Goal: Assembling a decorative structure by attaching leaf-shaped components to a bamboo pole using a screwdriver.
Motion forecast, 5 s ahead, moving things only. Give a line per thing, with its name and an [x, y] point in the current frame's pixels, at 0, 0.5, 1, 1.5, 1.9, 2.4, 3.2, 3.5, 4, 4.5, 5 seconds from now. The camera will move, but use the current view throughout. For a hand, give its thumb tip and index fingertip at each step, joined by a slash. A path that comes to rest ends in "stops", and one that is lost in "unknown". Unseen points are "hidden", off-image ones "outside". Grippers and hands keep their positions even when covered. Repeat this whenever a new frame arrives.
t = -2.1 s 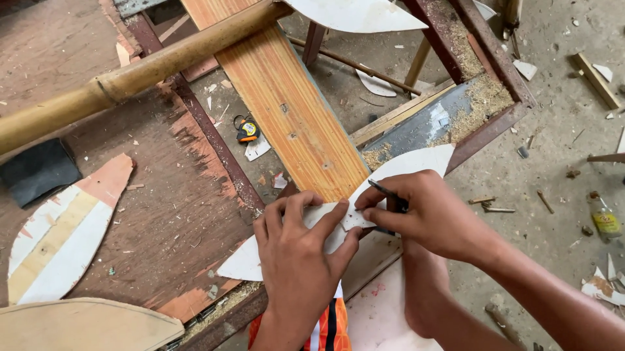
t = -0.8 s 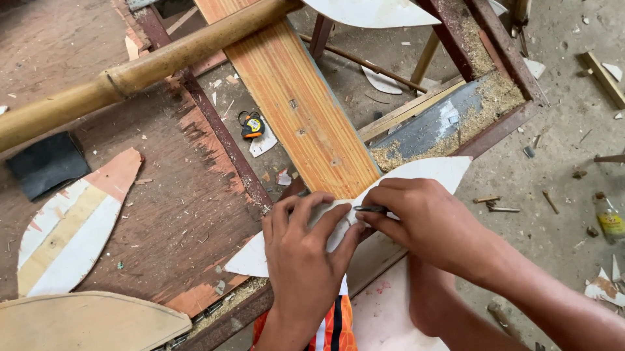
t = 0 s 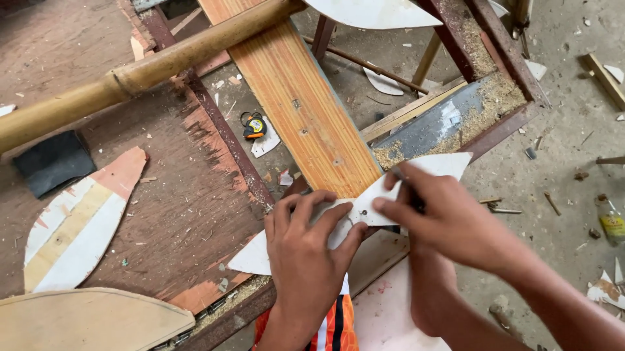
black-handled screwdriver: [413, 198] [464, 267] [481, 228] [442, 207] [428, 204] [425, 222] [420, 200] [417, 201] [418, 219] [408, 207] [417, 216]
white leaf-shaped cutout: [283, 244] [284, 241] [306, 245] [304, 243] [306, 240] [307, 243] [310, 242] [309, 241] [313, 243] [317, 245] [320, 246]
small metal screw: [363, 212] [362, 211] [360, 212] [358, 207] [357, 199] [358, 200] [357, 200] [358, 201] stops
left hand: [360, 222]/[349, 206] [362, 225]/[360, 210] [367, 236]/[355, 210] [363, 226]/[348, 207] [363, 224]/[349, 204] [363, 224]/[350, 204] [364, 217]/[352, 202] [364, 217]/[356, 203] [364, 219]/[376, 190] stops
right hand: [376, 204]/[393, 205] [453, 270]/[435, 216] [489, 244]/[465, 225] [453, 221]/[431, 200] [456, 219]/[428, 204] [424, 225]/[488, 240] [406, 208]/[475, 199] [398, 214]/[441, 192] [421, 222]/[485, 224] [411, 232]/[494, 243] [400, 226]/[484, 230]

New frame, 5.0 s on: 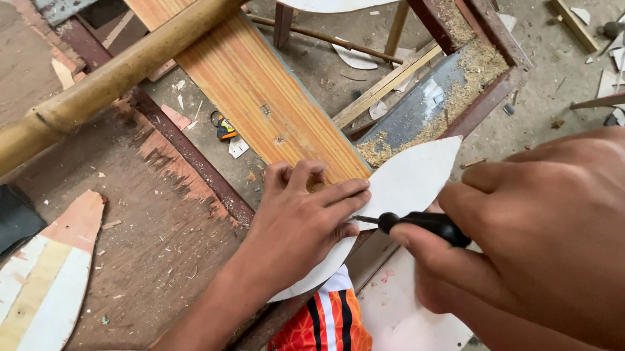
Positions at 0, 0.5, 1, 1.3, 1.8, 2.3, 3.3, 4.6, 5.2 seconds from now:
black-handled screwdriver: [415, 225] [422, 244] [408, 222] [421, 223] [415, 217] [416, 226] [398, 220] [415, 240] [399, 241]
white leaf-shaped cutout with blunt base: [407, 182] [410, 181] [411, 180] [412, 179] [410, 176] [406, 177] [404, 167] [396, 153] [403, 163]
white leaf-shaped cutout: [314, 266] [315, 264] [317, 265] [317, 263] [317, 261] [314, 266] [319, 257] [320, 242] [319, 255]
left hand: [358, 230]/[368, 197] [359, 230]/[370, 195] [360, 231]/[370, 195] [360, 230]/[371, 194] [360, 229]/[370, 193] [359, 229]/[369, 191] [358, 227]/[366, 186] [352, 215]/[359, 179] [355, 222]/[363, 183]
right hand: [398, 240]/[489, 233] [399, 260]/[493, 252] [420, 251]/[467, 220] [418, 225]/[487, 265] [429, 237]/[443, 208] [412, 276]/[402, 203] [428, 265]/[408, 217] [401, 251]/[379, 246] [425, 259]/[388, 231]

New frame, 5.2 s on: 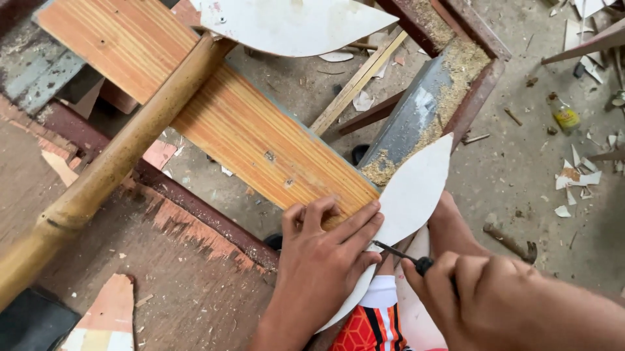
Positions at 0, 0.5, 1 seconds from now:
black-handled screwdriver: [424, 265] [388, 243] [407, 247]
right hand: [451, 279]/[412, 257] [423, 270]/[398, 257] [427, 284]/[424, 242]

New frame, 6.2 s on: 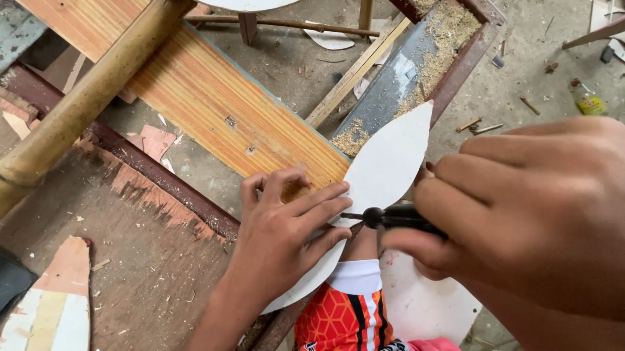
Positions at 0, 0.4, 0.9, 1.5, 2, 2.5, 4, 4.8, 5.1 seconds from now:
black-handled screwdriver: [395, 218] [374, 230] [400, 209] [395, 231] [373, 223] [390, 222] [377, 231] [395, 228] [395, 226]
white leaf-shaped cutout with blunt base: [387, 162] [385, 164] [386, 164] [392, 169] [390, 167] [385, 170] [389, 167] [388, 172] [386, 177]
left hand: [352, 230]/[350, 201] [342, 223]/[345, 209] [353, 230]/[350, 202] [344, 224]/[347, 209] [348, 221]/[346, 199] [361, 241]/[342, 203] [367, 239]/[342, 200] [363, 240]/[330, 201] [359, 242]/[331, 203]
right hand: [383, 224]/[475, 230] [406, 277]/[387, 224] [393, 224]/[446, 266] [392, 240]/[463, 228] [404, 244]/[381, 199] [385, 235]/[406, 199] [367, 233]/[430, 230] [414, 258]/[450, 235] [392, 234]/[470, 254]

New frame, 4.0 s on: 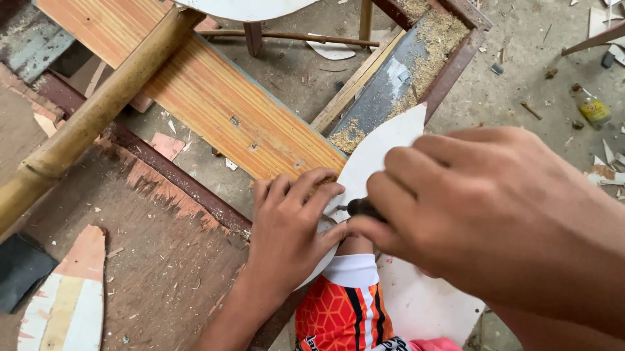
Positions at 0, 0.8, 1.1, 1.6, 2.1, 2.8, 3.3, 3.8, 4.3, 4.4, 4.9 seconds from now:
black-handled screwdriver: [363, 208] [380, 205] [385, 211] [375, 220] [369, 216] [382, 203] [361, 212] [375, 206] [368, 219] [368, 221] [370, 206]
white leaf-shaped cutout with blunt base: [378, 156] [377, 161] [375, 166] [378, 167] [375, 160] [375, 162] [373, 159] [349, 189] [359, 190] [359, 190] [377, 162]
white leaf-shaped cutout: [312, 258] [311, 258] [309, 262] [291, 258] [308, 255] [311, 261] [304, 254] [273, 274] [272, 284] [272, 284] [296, 276]
small metal screw: [338, 208] [335, 209] [335, 211] [336, 212] [333, 207] [334, 207] [329, 213] [324, 220] [320, 238] [322, 239] [334, 221]
left hand: [362, 227]/[338, 191] [358, 229]/[327, 192] [355, 231]/[328, 194] [354, 221]/[333, 191] [350, 216]/[330, 191] [351, 215]/[340, 196] [346, 211]/[336, 201] [304, 213]/[298, 198] outside outside [378, 222]/[374, 190]
right hand: [354, 209]/[411, 206] [396, 230]/[428, 210] [382, 217]/[454, 235] [413, 240]/[386, 214] [397, 228]/[387, 209] [373, 226]/[408, 211] [379, 231]/[400, 209] [376, 213]/[418, 196] [406, 226]/[369, 189] [409, 227]/[377, 198] [381, 218]/[434, 204]

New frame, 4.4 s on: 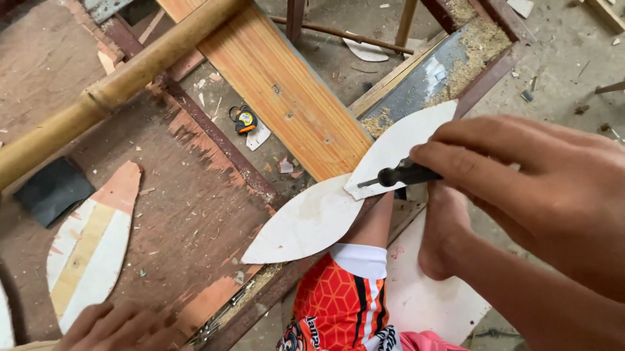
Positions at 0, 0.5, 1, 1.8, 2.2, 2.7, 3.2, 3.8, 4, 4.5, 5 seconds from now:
black-handled screwdriver: [404, 174] [402, 171] [418, 183] [410, 165] [403, 164] [399, 177] [406, 168] [390, 179] [388, 184] [394, 191] [395, 184]
white leaf-shaped cutout with blunt base: [401, 146] [415, 131] [433, 126] [424, 125] [425, 119] [417, 133] [416, 126] [403, 144] stops
white leaf-shaped cutout: [305, 221] [322, 225] [329, 215] [319, 217] [315, 220] [313, 220] [310, 222] stops
small metal screw: [358, 185] [366, 180] [372, 175] hidden hidden hidden hidden [366, 178] [357, 183] [355, 178] [354, 176]
left hand: [180, 324]/[175, 328] [402, 194]/[404, 163] [409, 194]/[412, 178] [387, 184]/[399, 163] [389, 168]/[407, 163] [389, 161]/[411, 167] [390, 165]/[406, 173] [373, 148]/[388, 141] [347, 125]/[365, 121] [335, 98]/[357, 105] [326, 91]/[353, 95]
right hand: [443, 181]/[417, 152] [411, 182]/[464, 176] [408, 187]/[455, 191] [397, 173]/[456, 171] [389, 185]/[420, 160] [406, 191]/[425, 167] [446, 211]/[449, 176] [434, 206]/[438, 185] [413, 217]/[399, 175] [419, 205]/[394, 214] [419, 195]/[417, 173]

